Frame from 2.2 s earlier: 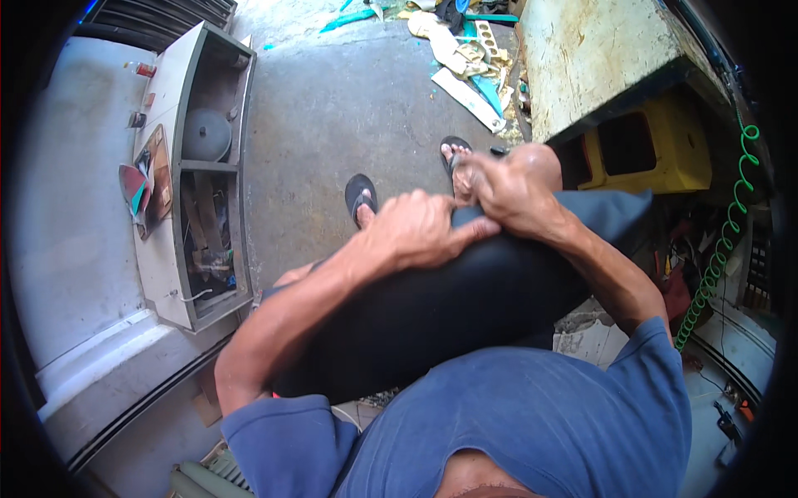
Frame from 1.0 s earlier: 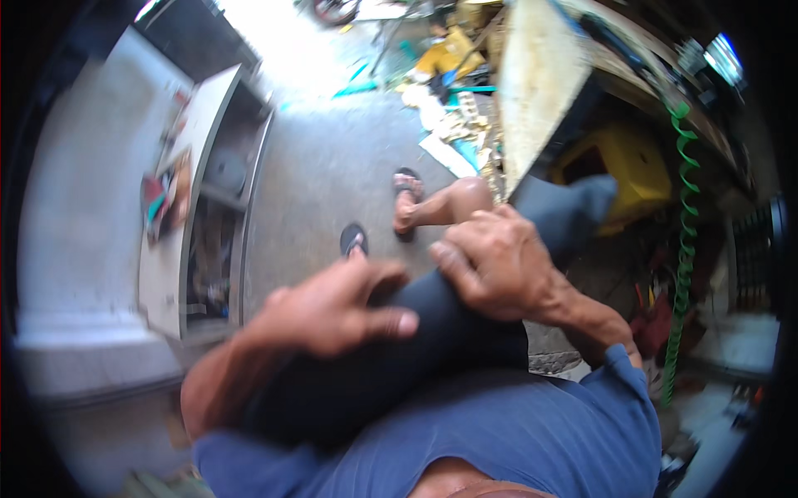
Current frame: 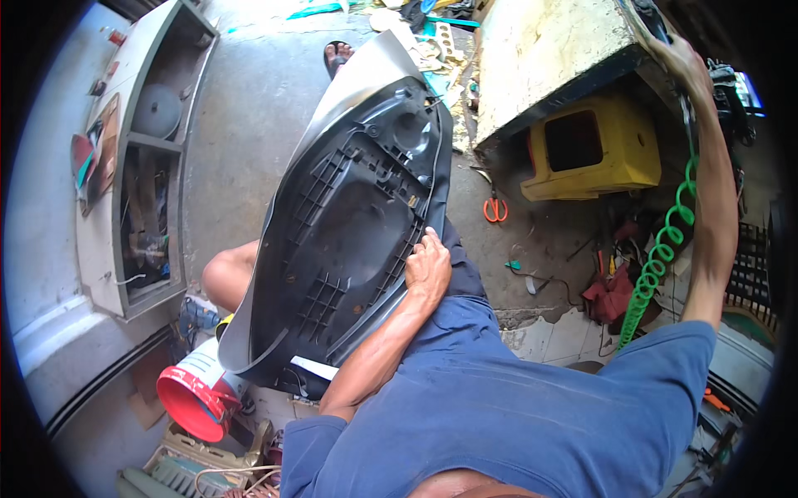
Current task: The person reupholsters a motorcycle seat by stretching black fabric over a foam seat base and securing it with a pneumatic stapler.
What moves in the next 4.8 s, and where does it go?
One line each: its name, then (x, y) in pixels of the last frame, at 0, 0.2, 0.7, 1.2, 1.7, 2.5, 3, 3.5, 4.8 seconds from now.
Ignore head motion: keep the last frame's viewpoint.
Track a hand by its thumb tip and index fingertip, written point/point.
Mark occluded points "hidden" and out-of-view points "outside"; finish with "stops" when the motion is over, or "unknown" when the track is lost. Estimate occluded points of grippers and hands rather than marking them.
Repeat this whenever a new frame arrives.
motorcycle seat with black cover: (349, 218) (349, 221) (355, 220) (359, 226) (354, 227) (347, 233) (346, 218) (327, 203) (357, 260)
blue pneumatic stapler with green coiled hose: (655, 25) (680, 114) (450, 204) (444, 203) (437, 215) (486, 189) (656, 2) (647, 20) (661, 40)
left hand: (430, 250)/(422, 228) (431, 250)/(423, 227) (436, 242)/(426, 224) (439, 243)/(433, 233) (436, 254)/(434, 249) (437, 265)/(431, 254) (431, 262)/(423, 239) (428, 250)/(426, 225) (294, 265)/(289, 236)
right hand: (650, 40)/(664, 36) (655, 130)/(659, 119) (448, 221)/(467, 214) (449, 222)/(464, 215) (451, 229)/(463, 223) (497, 204)/(506, 197) (644, 5)/outside (637, 41)/(651, 26) (347, 160)/(358, 157)

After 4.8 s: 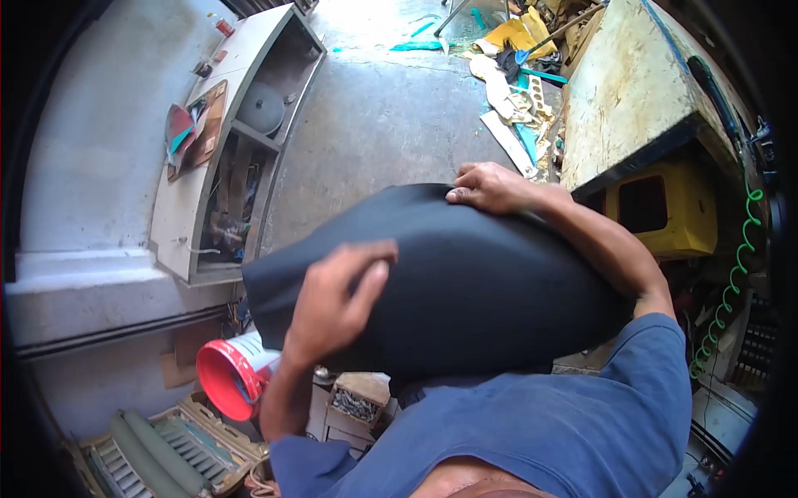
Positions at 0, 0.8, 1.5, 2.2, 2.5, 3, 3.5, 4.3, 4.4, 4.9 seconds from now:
motorcycle seat with black cover: (443, 284) (404, 175) (437, 268) (469, 272) (484, 254) (466, 237) (456, 263) (492, 255) (478, 258) (476, 268)
left hand: (395, 274)/(391, 249) (406, 152)/(410, 148) (419, 223)/(412, 235) (388, 200)/(380, 229) (361, 192)/(369, 214) (368, 190)/(383, 203) (377, 197)/(391, 208) (412, 187)/(420, 204) (404, 187)/(412, 196) (413, 191)/(417, 207)
right hand: (446, 196)/(454, 195) (423, 139)/(420, 136) (425, 223)/(433, 241) (603, 167)/(600, 150) (625, 187)/(622, 172) (374, 316)/(383, 256) (525, 210)/(568, 156) (363, 373)/(350, 324) (391, 370)/(380, 324) (368, 351)/(374, 282)

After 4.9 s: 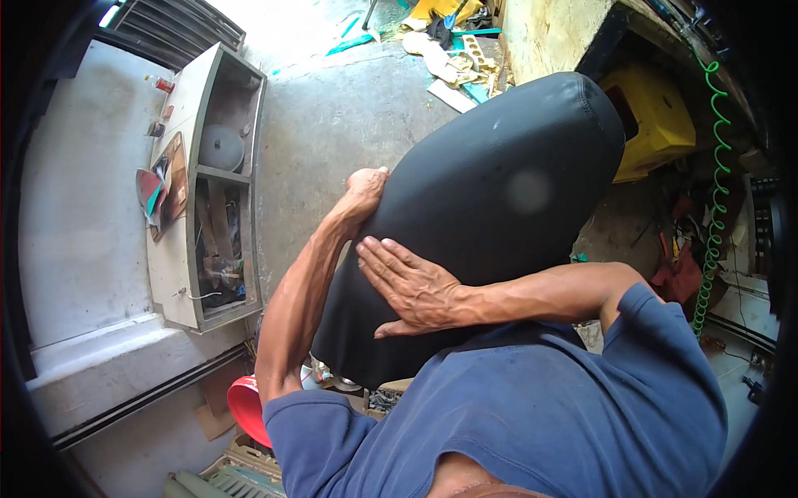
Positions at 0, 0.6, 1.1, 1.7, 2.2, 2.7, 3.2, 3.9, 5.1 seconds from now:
motorcycle seat with black cover: (464, 224) (467, 206) (439, 206) (404, 215) (400, 217) (386, 226) (423, 236) (444, 251) (447, 253)
blue pneumatic stapler with green coiled hose: (667, 12) (667, 12) (667, 12) (667, 12) (667, 12) (667, 12) outside (517, 215) (504, 227)
left hand: (383, 170)/(392, 185) (364, 174)/(378, 182) (330, 187)/(350, 194) (323, 215)/(337, 216) (329, 255)/(341, 240) (472, 218)/(467, 221) (493, 248)/(487, 232) (503, 254)/(489, 233) (518, 283)/(505, 275)
right hand: (376, 333)/(365, 263) (418, 297)/(394, 263) (568, 169)/(567, 157) (487, 119)/(474, 140) (454, 214)/(474, 182) (615, 15)/(620, 9) outside (523, 229)/(536, 228) (509, 241)/(523, 238)

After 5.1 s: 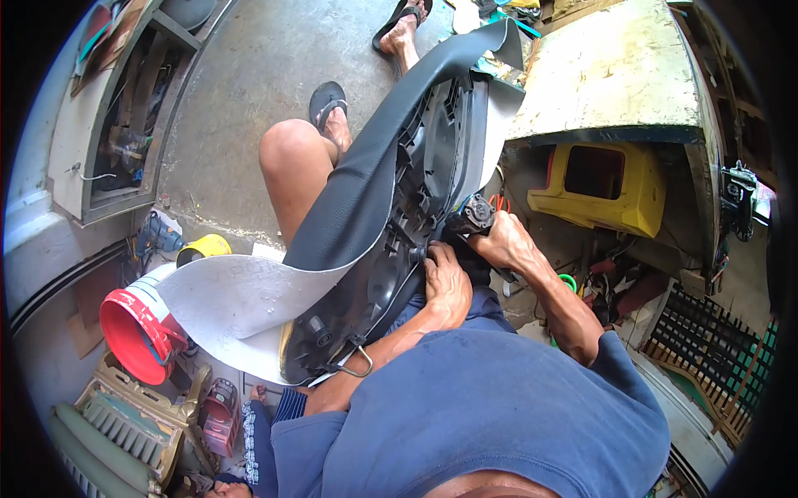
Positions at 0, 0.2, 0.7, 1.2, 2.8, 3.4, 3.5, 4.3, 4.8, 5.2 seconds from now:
motorcycle seat with black cover: (389, 212) (388, 214) (388, 212) (361, 190) (442, 218) (474, 158) (471, 154) (449, 166) (399, 165) (412, 166)
blue pneumatic stapler with green coiled hose: (471, 218) (466, 225) (460, 228) (743, 146) (722, 154) stops
left hand: (453, 273)/(441, 259) (453, 281)/(438, 267) (449, 287)/(439, 270) (433, 232)/(432, 214) (406, 208)/(384, 145) (550, 146)/(541, 127) (551, 138)/(538, 133) (514, 141)/(507, 163) (413, 105)/(376, 150) (446, 115)/(399, 143)
right hand: (472, 235)/(483, 236) (470, 241)/(481, 241) (468, 245)/(482, 243) (733, 142)/(751, 143) (557, 163)/(554, 144) (543, 151)/(546, 154) (540, 149)/(543, 152) (528, 123)/(530, 132) (531, 146)/(534, 137) (539, 161)/(540, 146)

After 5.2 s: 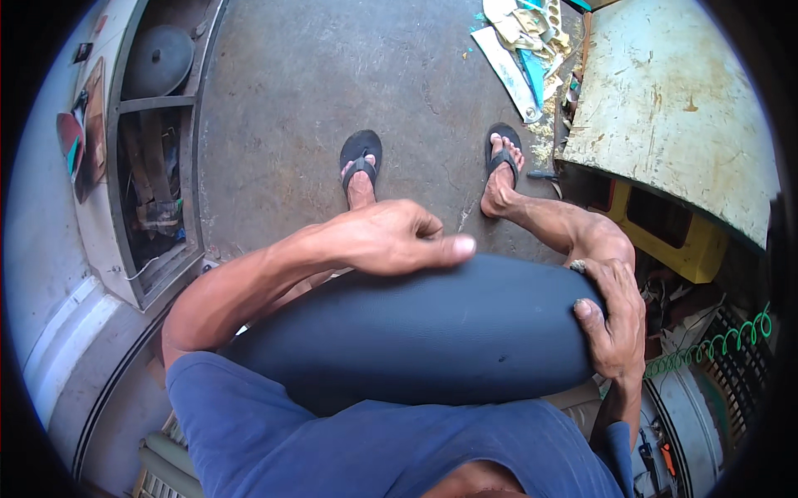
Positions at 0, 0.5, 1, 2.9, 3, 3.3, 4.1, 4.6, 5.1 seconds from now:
motorcycle seat with black cover: (424, 326) (412, 316) (403, 306) (460, 447) (461, 452) (467, 449) (391, 283) (400, 285) (401, 291)
blue pneumatic stapler with green coiled hose: hidden hidden hidden hidden hidden hidden hidden (551, 292) (533, 285)
left hand: (465, 250)/(418, 263) (400, 239)/(395, 248) (367, 221)/(366, 227) (389, 472)/(384, 420) (389, 477)/(383, 428) (447, 466)/(422, 458) (503, 297)/(491, 272) (512, 298)/(500, 269) (507, 295)/(504, 272)
right hand: (575, 307)/(586, 267) (394, 264)/(430, 250) (375, 217)/(390, 226) (491, 447)/(508, 447) (483, 456)/(505, 459) (488, 428)/(492, 444) unknown

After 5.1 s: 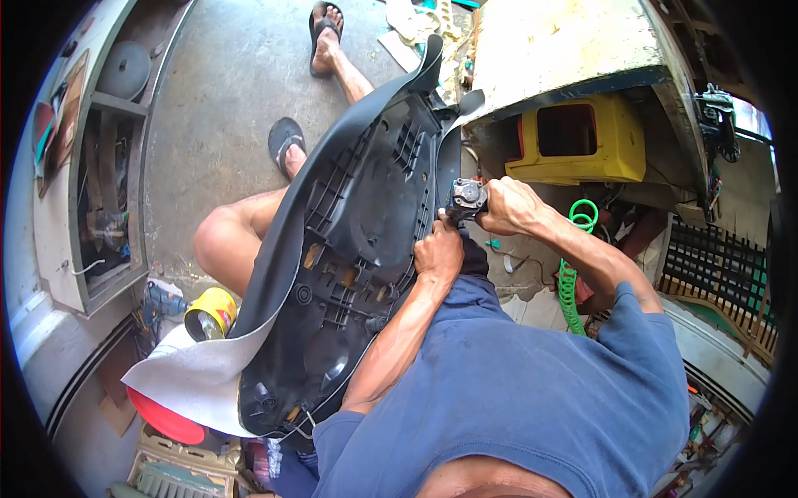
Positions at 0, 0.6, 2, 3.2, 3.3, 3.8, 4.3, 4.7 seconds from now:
motorcycle seat with black cover: (343, 249) (344, 248) (350, 225) (362, 252) (363, 252) (362, 257) (354, 236) (349, 229)
blue pneumatic stapler with green coiled hose: (466, 199) (471, 182) (534, 217) (494, 284) (494, 287) (479, 294) (503, 263) (518, 248)
left hand: (447, 230)/(438, 209) (452, 233)/(436, 210) (450, 275)/(437, 267) (453, 293)/(448, 288) (453, 290)/(449, 287) (446, 286)/(443, 285) (455, 261)/(449, 263) (454, 260)/(448, 255)
right hand: (485, 214)/(496, 209) (484, 197)/(497, 192) (534, 248)/(532, 227) (497, 299)/(499, 286) (496, 304)/(499, 290) (488, 305)/(491, 295) (501, 283)/(502, 266) (513, 271)/(516, 254)

